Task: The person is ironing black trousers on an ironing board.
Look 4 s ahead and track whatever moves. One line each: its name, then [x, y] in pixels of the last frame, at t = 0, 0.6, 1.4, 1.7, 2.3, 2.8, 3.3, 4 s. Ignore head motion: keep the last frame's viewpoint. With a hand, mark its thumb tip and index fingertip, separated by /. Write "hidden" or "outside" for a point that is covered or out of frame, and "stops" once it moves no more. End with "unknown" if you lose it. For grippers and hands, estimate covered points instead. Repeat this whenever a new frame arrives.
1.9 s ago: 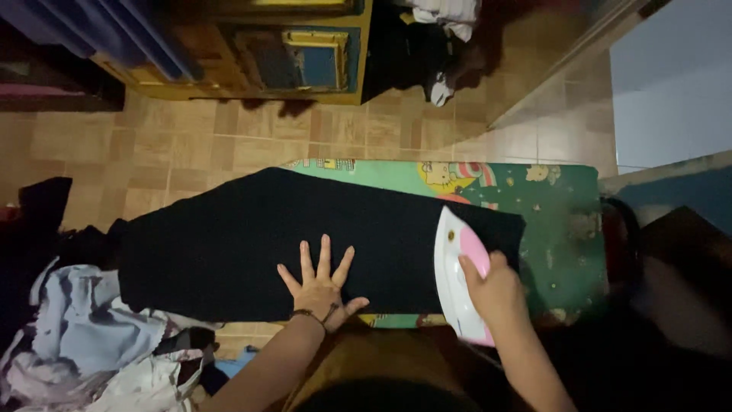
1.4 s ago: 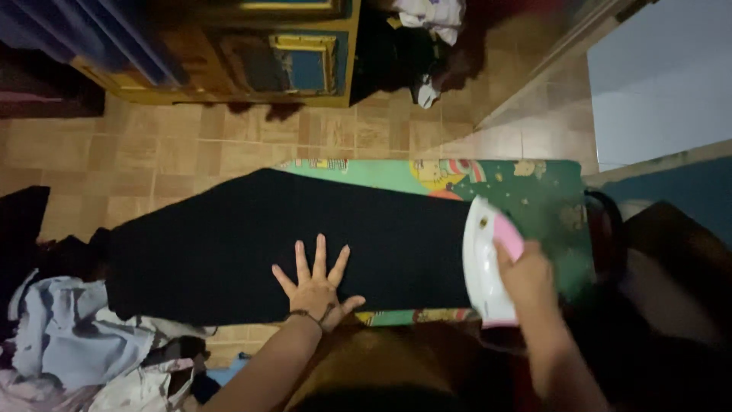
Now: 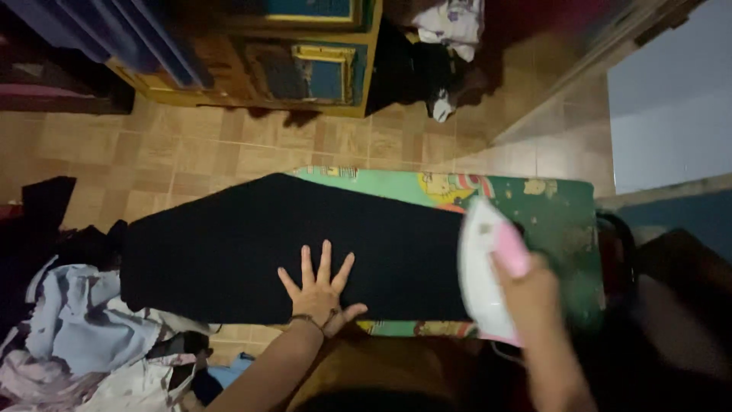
white and pink iron: [492, 269] [497, 261] [509, 257] [415, 260] [392, 285] [509, 278] [410, 238] [347, 257]
left hand: [366, 307]/[349, 254] [363, 307]/[347, 254] [365, 303]/[348, 250] [363, 303]/[346, 250] [300, 273]/[281, 235] [299, 278]/[280, 238] [288, 272]/[268, 236] [284, 272]/[264, 237]
right hand: [489, 256]/[511, 263] [499, 244]/[530, 243] [511, 234]/[542, 246] [422, 251]/[448, 244] [387, 313]/[402, 287] [494, 264]/[519, 254] [400, 225]/[432, 228] [341, 247]/[374, 246]

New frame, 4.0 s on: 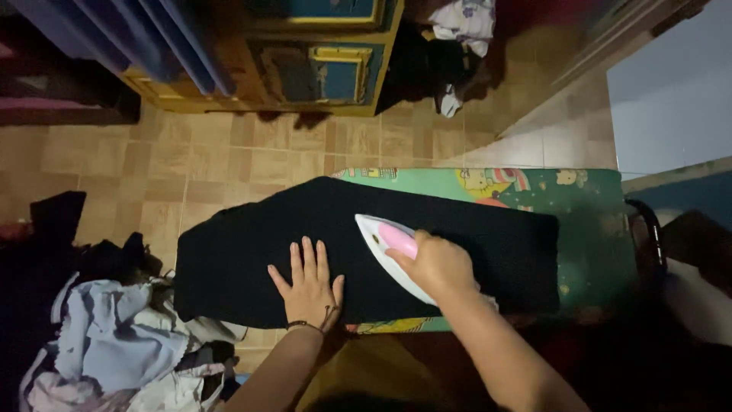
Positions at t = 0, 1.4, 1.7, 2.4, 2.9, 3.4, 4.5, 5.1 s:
white and pink iron: [403, 256] [478, 248] [578, 248] [498, 271] [438, 301] [534, 249] outside outside
black trousers: [355, 254] [355, 254] [355, 254] [355, 254] [355, 254] [355, 254] [364, 258] [407, 244]
left hand: [339, 274]/[317, 241] [342, 274]/[323, 240] [343, 275]/[324, 242] [340, 271]/[322, 238] [340, 270]/[322, 238] [342, 272]/[323, 238] [341, 272]/[322, 238] [261, 311]/[258, 260]
right hand: [398, 246]/[427, 245] [466, 244]/[493, 250] [567, 223]/[581, 251] [470, 271]/[489, 270] [410, 321]/[436, 310] [508, 234]/[537, 243] [528, 282]/[555, 279] [640, 245]/[650, 214]

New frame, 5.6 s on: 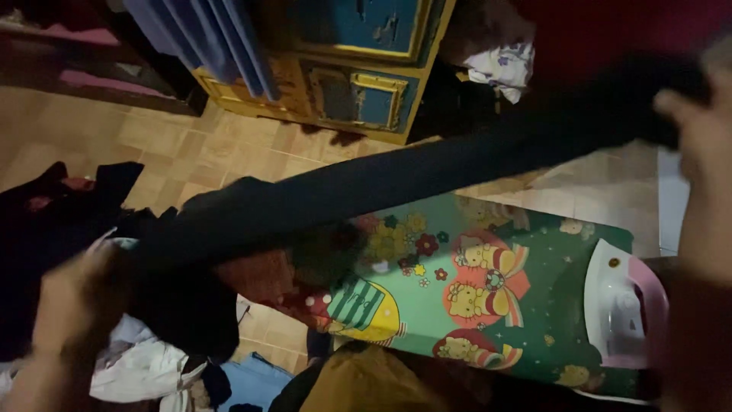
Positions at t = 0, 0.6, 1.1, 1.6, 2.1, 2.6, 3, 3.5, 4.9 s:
white and pink iron: [623, 309] [623, 309] [623, 309] [623, 309] [452, 280] [433, 284] [444, 226] [410, 215] [591, 273]
black trousers: [360, 189] [368, 270] [396, 283] [404, 292] [396, 295] [396, 295] [396, 295] [396, 295] [405, 276]
left hand: [143, 278]/[144, 263] [403, 373]/[396, 346] [336, 284]/[325, 276] [343, 326]/[334, 319] [345, 303]/[340, 274] [337, 307]/[346, 273] [339, 308]/[344, 272] [338, 307]/[345, 269] [349, 293]/[339, 289]
right hand: [656, 104]/[679, 84] [442, 311]/[462, 317] [464, 334]/[472, 339] [620, 305]/[652, 302] [453, 291]/[470, 281] [449, 294]/[470, 286] [444, 231]/[467, 225] [412, 222]/[436, 219] [487, 263]/[519, 255]

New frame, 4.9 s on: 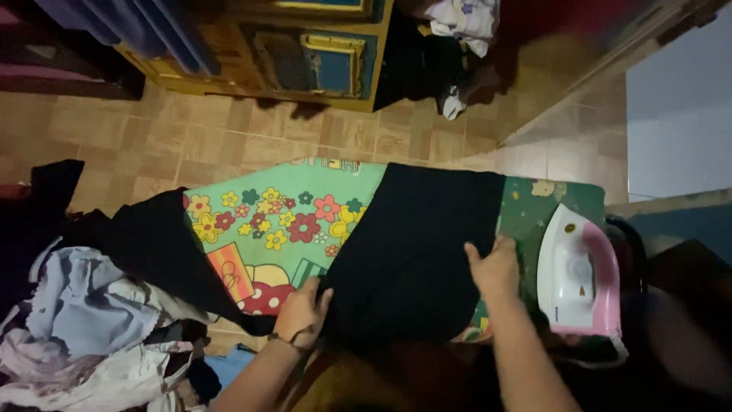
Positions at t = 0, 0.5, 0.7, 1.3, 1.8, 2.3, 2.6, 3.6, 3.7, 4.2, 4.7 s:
white and pink iron: [578, 272] [578, 272] [578, 272] [580, 279] [428, 238] [461, 236] [396, 287] [290, 289] [310, 239] [329, 230] [345, 224]
black trousers: [389, 269] [379, 246] [376, 262] [315, 313] stops
left hand: [331, 295]/[319, 292] [341, 198]/[328, 200] [337, 218]/[318, 208] [307, 258]/[296, 246] [342, 272]/[327, 236] [341, 273]/[324, 237] [341, 274]/[323, 237] [283, 288]/[276, 281] [282, 288]/[274, 277] [282, 289]/[276, 277] [280, 287]/[273, 272]
right hand: [473, 246]/[505, 234] [517, 129]/[533, 128] [456, 257]/[482, 245] [578, 275]/[593, 280] [430, 235]/[458, 235] [471, 229]/[493, 237] [421, 278]/[447, 272] [333, 271]/[355, 258] [338, 222]/[365, 218] [346, 205]/[376, 200] [350, 199]/[380, 194]

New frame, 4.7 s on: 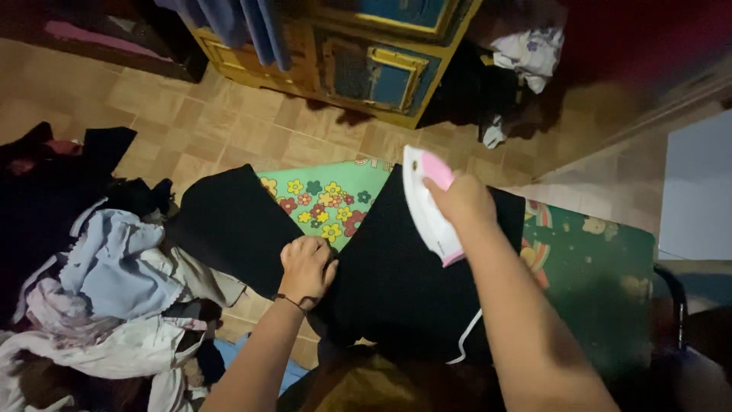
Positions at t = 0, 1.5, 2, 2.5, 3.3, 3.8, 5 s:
white and pink iron: [435, 204] [548, 294] [638, 283] [638, 283] [638, 283] [638, 283] [457, 266]
black trousers: [377, 286] [377, 286] [408, 261] [404, 240] [383, 241] [377, 248] [365, 243]
left hand: [335, 261]/[330, 246] [336, 259]/[331, 250] [348, 262]/[343, 253] [384, 171]/[373, 158] [408, 318]/[439, 293] [341, 322]/[349, 303] [401, 306]/[374, 246]
right hand: [418, 187]/[444, 187] [541, 289]/[570, 294] [501, 283]/[527, 276] [548, 176]/[568, 175] [535, 339]/[537, 296] [555, 350]/[550, 319] [456, 257]/[481, 252]

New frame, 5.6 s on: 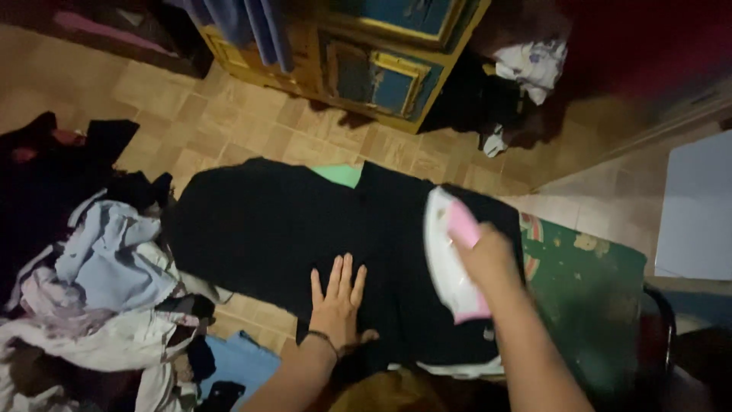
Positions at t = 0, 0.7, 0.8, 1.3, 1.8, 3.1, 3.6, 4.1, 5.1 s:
white and pink iron: [457, 252] [393, 228] [407, 256] [461, 255] [426, 311] [538, 288] [603, 325] stops
black trousers: [355, 252] [355, 252] [355, 252] [355, 252] [355, 252] [355, 252] [360, 266] [366, 266] [338, 297]
left hand: [376, 333]/[360, 263] [374, 336]/[358, 266] [373, 336]/[359, 267] [374, 340]/[360, 269] [378, 337]/[364, 265] [373, 339]/[360, 266] [303, 322]/[277, 312] [222, 262]/[223, 262] [223, 253]/[229, 245]
right hand: [444, 242]/[467, 242] [379, 214]/[403, 209] [397, 247]/[422, 241] [460, 219]/[491, 217] [417, 299]/[442, 298] [540, 287]/[555, 279] [534, 308]/[560, 285] [486, 356]/[504, 324] [435, 379]/[442, 363]

